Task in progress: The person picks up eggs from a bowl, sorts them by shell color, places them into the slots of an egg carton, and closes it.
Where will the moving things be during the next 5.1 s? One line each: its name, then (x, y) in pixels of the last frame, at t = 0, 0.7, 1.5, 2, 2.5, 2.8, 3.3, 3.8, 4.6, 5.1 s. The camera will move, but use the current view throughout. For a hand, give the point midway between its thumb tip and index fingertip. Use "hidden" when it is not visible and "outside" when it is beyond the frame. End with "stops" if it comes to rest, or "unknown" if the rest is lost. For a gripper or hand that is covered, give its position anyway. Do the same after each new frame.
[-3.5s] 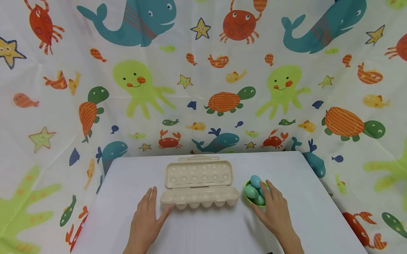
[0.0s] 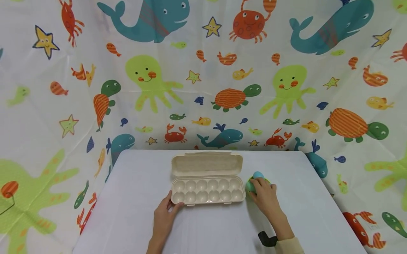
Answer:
green egg: (251, 186) (250, 185) (229, 177) (201, 178) (182, 182) stops
right hand: (247, 188) (246, 187) (224, 177) (195, 178) (177, 183) (176, 184) (176, 185) (182, 183) (219, 174) (241, 171)

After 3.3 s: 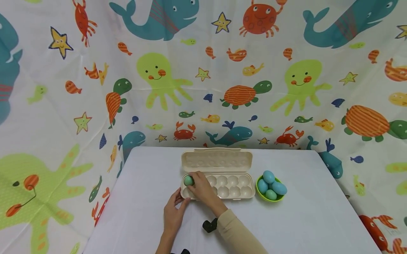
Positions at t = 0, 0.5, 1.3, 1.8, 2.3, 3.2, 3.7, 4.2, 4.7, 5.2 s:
blue egg: (268, 177) (268, 177) (268, 177) (267, 176) (267, 175) (266, 174) (266, 173) (259, 170) (247, 171) (232, 174)
right hand: (184, 181) (191, 180) (227, 171) (250, 170) (261, 172) (264, 173) (263, 172) (256, 168) (243, 169) (227, 172)

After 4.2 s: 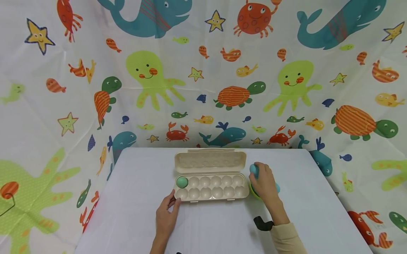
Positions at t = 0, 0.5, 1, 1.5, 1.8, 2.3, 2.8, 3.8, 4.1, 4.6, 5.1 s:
blue egg: (254, 170) (241, 171) (227, 175) (211, 180) (201, 184) (189, 187) (183, 192) stops
right hand: (251, 169) (237, 170) (222, 173) (207, 181) (196, 185) (184, 188) (178, 193) (178, 194) (180, 193) (187, 189) (197, 186)

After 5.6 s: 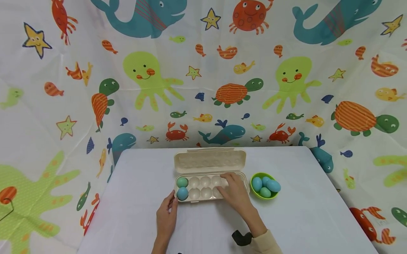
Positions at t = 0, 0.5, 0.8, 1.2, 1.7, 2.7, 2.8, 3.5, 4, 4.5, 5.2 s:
blue egg: (273, 186) (273, 186) (273, 185) (273, 185) (273, 185) (268, 182) (267, 181) (246, 177) (227, 178) (209, 183) (196, 191)
right hand: (216, 182) (240, 180) (256, 180) (265, 184) (267, 184) (265, 180) (263, 179) (240, 177) (221, 178) (204, 183) (191, 191)

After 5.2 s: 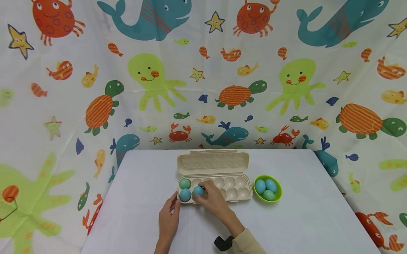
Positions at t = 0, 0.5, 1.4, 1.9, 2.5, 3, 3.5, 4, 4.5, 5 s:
right hand: (194, 192) (192, 194) (191, 193) (198, 188) (218, 183) (241, 184) (259, 191) (265, 196) stops

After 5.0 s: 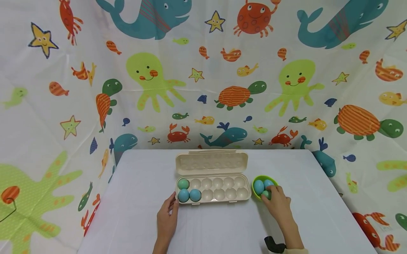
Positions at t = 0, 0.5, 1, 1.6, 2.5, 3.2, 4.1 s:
green egg: (266, 195) (268, 193) (267, 190) (252, 183) (219, 179) (202, 180) (196, 185)
right hand: (263, 193) (264, 192) (264, 188) (248, 181) (213, 177) (196, 179) (190, 183)

